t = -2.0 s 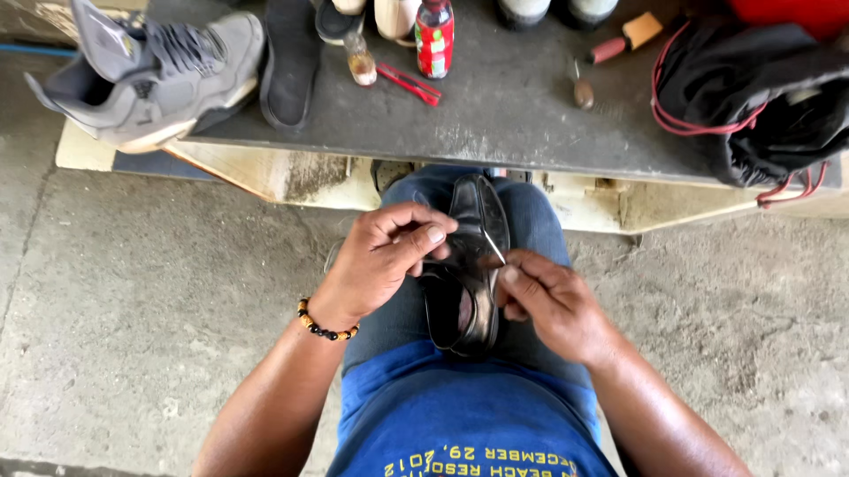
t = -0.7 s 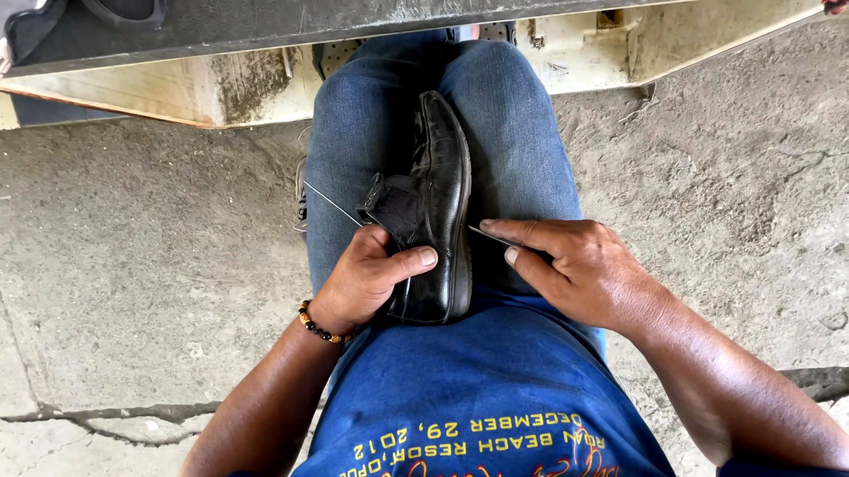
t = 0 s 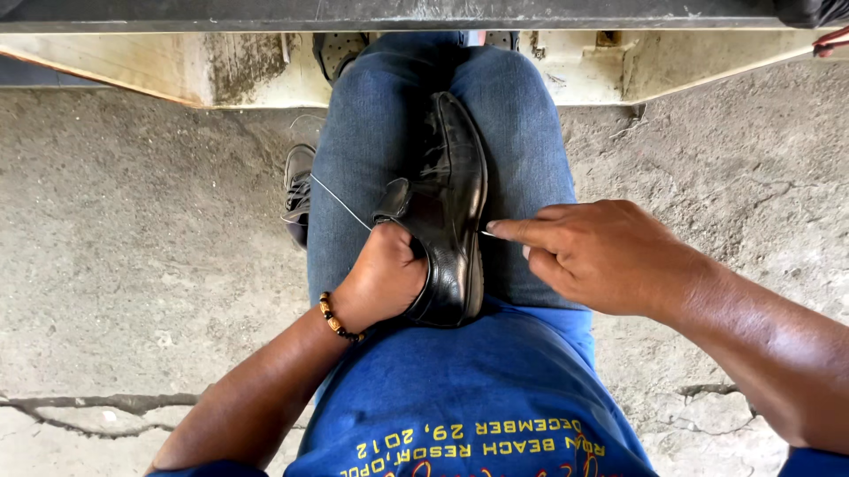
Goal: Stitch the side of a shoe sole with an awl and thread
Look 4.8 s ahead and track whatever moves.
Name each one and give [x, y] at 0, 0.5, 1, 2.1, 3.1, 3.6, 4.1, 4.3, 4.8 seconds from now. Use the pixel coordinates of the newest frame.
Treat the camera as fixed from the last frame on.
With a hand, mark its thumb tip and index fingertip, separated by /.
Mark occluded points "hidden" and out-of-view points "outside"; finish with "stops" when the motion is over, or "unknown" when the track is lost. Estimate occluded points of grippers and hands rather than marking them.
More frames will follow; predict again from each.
long wooden-handled awl: [496, 235] [481, 233] [468, 229] [564, 2] outside stops
left hand: [439, 256]/[442, 251] [436, 242]/[446, 231] [450, 242]/[454, 216] [443, 248]/[464, 217] [443, 258]/[449, 230] [447, 255]/[450, 217] [445, 248]/[452, 221] [446, 245]/[457, 221] [440, 242]/[455, 229]
right hand: [536, 246]/[488, 230] [516, 236]/[481, 228] [505, 235]/[469, 227] [551, 7]/outside outside outside outside outside outside

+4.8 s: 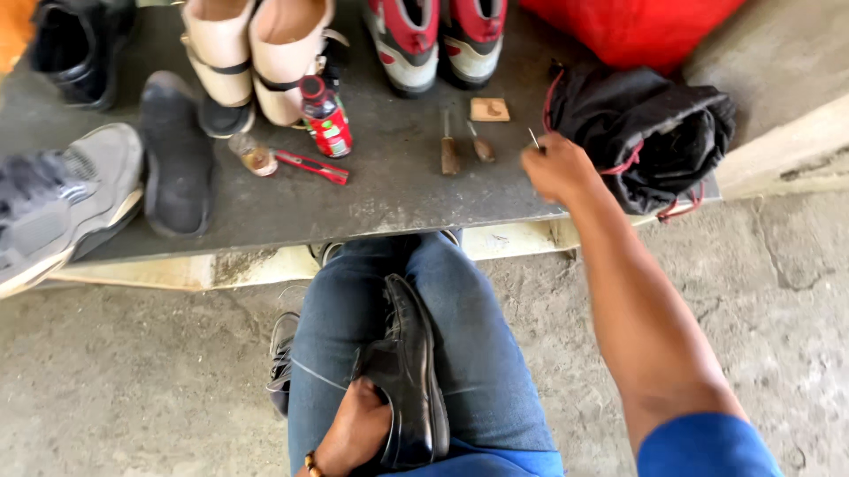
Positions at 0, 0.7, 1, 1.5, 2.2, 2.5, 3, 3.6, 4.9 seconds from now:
red-handled awl: [540, 148] [470, 394] [467, 392] [464, 393] [455, 390] [450, 389] [470, 385] stops
white thread: [318, 375] [314, 371] [312, 371] [314, 372] [318, 377] [315, 372] [317, 379] [411, 383] [316, 419]
left hand: [414, 400]/[426, 387] [401, 416]/[407, 399] [408, 425]/[413, 408] [421, 421]/[423, 404] [427, 406]/[428, 391] [417, 403]/[416, 394] [369, 429]/[368, 435] [317, 431]/[319, 422] [401, 409]/[420, 394]
right hand: [535, 157]/[533, 167] [477, 406]/[457, 380] [461, 401]/[442, 375] [461, 398]/[441, 379] [459, 393]/[449, 387] [446, 388]/[442, 384] [457, 369]/[435, 339] [505, 353]/[504, 354] [449, 394]/[484, 381]

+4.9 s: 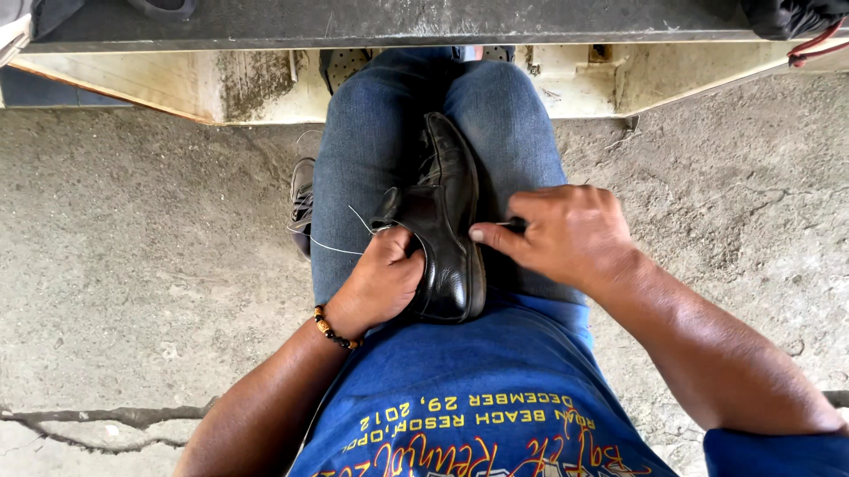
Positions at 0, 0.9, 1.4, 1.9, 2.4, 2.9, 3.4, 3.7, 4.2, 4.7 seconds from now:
black leather shoe: [446, 221] [448, 220] [447, 219] [426, 210] [402, 208] [412, 260] [344, 101] [330, 82] [318, 144] [353, 199]
red-handled awl: [515, 225] [710, 196] [555, 198] [715, 87] [540, 185] outside [471, 202] [496, 222] [584, 83] [618, 87]
white thread: [338, 249] [560, 195] [499, 210] [539, 160] [470, 202] [483, 101] [518, 165] [425, 216] [485, 162] [489, 67]
left hand: [426, 250]/[448, 237] [460, 263]/[466, 248] [444, 253]/[446, 256] [431, 252]/[429, 234] [411, 257]/[411, 229] [403, 329]/[411, 281] [384, 201]/[365, 151] [366, 151]/[353, 111] [343, 219]/[329, 163] [328, 291]/[331, 244]
right hand: [483, 235]/[523, 227] [738, 177]/[708, 168] [541, 197]/[528, 180] [677, 82]/[684, 91] [518, 184]/[516, 180] outside [433, 207]/[433, 212] [449, 239]/[445, 237] [561, 96]/[573, 102] [561, 90]/[562, 13]

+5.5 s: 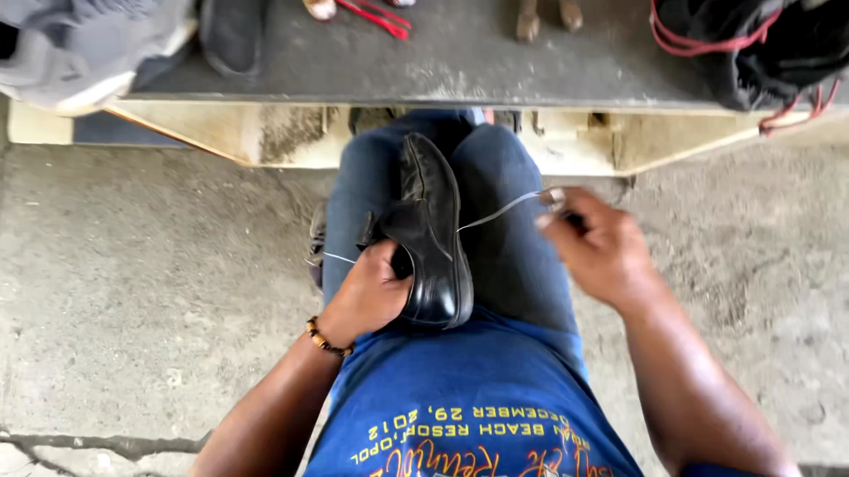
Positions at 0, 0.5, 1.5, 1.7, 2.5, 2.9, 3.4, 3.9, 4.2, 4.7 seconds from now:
black leather shoe: [428, 236] [453, 246] [454, 241] [456, 242] [453, 263] [453, 247] stops
red-handled awl: [568, 216] [598, 223] [516, 271] [516, 269] [494, 270] [492, 273] [502, 268] [491, 260] [491, 263] [528, 252]
white thread: [499, 212] [519, 235] [517, 230] [518, 232] [522, 250] [533, 232] [544, 226] [534, 225] [542, 223] [498, 243]
left hand: [437, 265]/[440, 249] [452, 296]/[461, 283] [464, 280]/[461, 270] [459, 281]/[460, 271] [439, 306]/[441, 304] [465, 284]/[463, 280] [427, 296]/[426, 289] [425, 290]/[439, 285] [446, 284]/[468, 266] [430, 284]/[438, 275]
right hand: [544, 222]/[546, 195] [563, 222]/[561, 236] [507, 276]/[490, 257] [508, 271]/[488, 255] [500, 275]/[515, 280] [485, 276]/[502, 278] [496, 275]/[496, 263] [485, 268]/[496, 264] [487, 271]/[493, 267] [489, 283]/[524, 254]

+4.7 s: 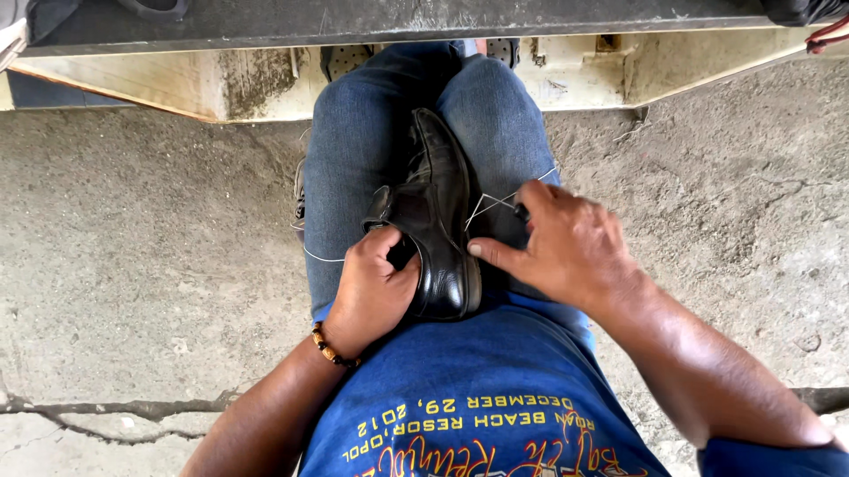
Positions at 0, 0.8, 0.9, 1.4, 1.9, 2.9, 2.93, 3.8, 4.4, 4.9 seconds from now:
red-handled awl: [521, 211] [501, 217] [501, 223] [547, 236] [558, 220] [575, 164] [561, 181] [554, 269] [479, 227] [585, 202]
white thread: [488, 201] [483, 214] [483, 225] [502, 221] [546, 191] [500, 191] [497, 193] [496, 228] [472, 224] [485, 178]
left hand: [415, 252]/[423, 241] [315, 246]/[319, 223] [336, 250]/[339, 227] [436, 277]/[439, 251] [526, 194]/[533, 181] [397, 278]/[404, 264] [393, 275]/[401, 258] [374, 308]/[366, 327] [371, 255]/[335, 277] [396, 270]/[393, 256]
right hand: [479, 250]/[517, 213] [502, 228]/[496, 214] [503, 227]/[496, 216] [545, 246]/[519, 248] [522, 230]/[524, 225] [546, 160]/[539, 125] [530, 176]/[519, 149] [527, 228]/[533, 253] [441, 252]/[484, 238] [554, 206]/[541, 186]

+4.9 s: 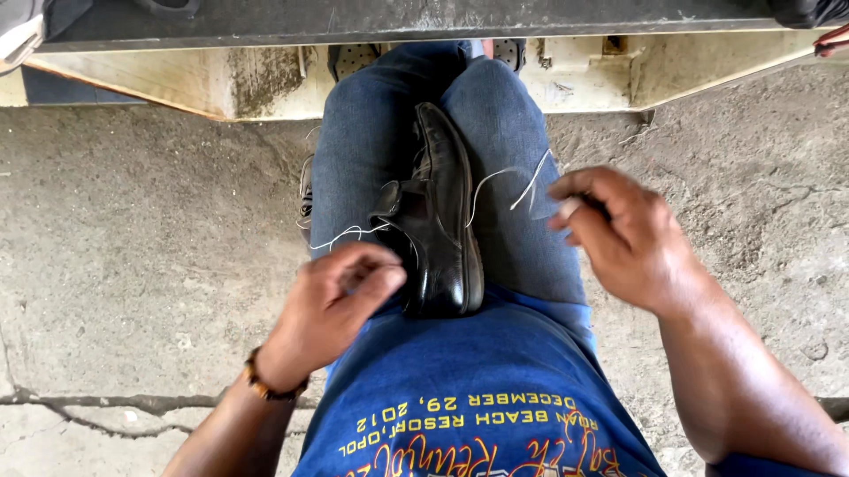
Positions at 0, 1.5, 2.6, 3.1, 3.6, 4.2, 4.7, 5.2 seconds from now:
red-handled awl: [590, 205] [492, 243] [493, 230] [492, 235] [490, 232] [500, 234] [516, 244] [508, 237]
left hand: [399, 270]/[397, 255] [447, 272]/[448, 268] [351, 247]/[349, 231] [364, 252]/[360, 232] [390, 285]/[401, 278] [429, 251]/[439, 251] [412, 255]/[412, 259] [310, 232]/[297, 250]
right hand: [559, 209]/[547, 188] [484, 254]/[483, 251] [487, 245]/[482, 228] [486, 247]/[487, 232] [483, 244]/[494, 236] [478, 246]/[507, 240] [519, 248]/[498, 254] [497, 250]/[486, 228]

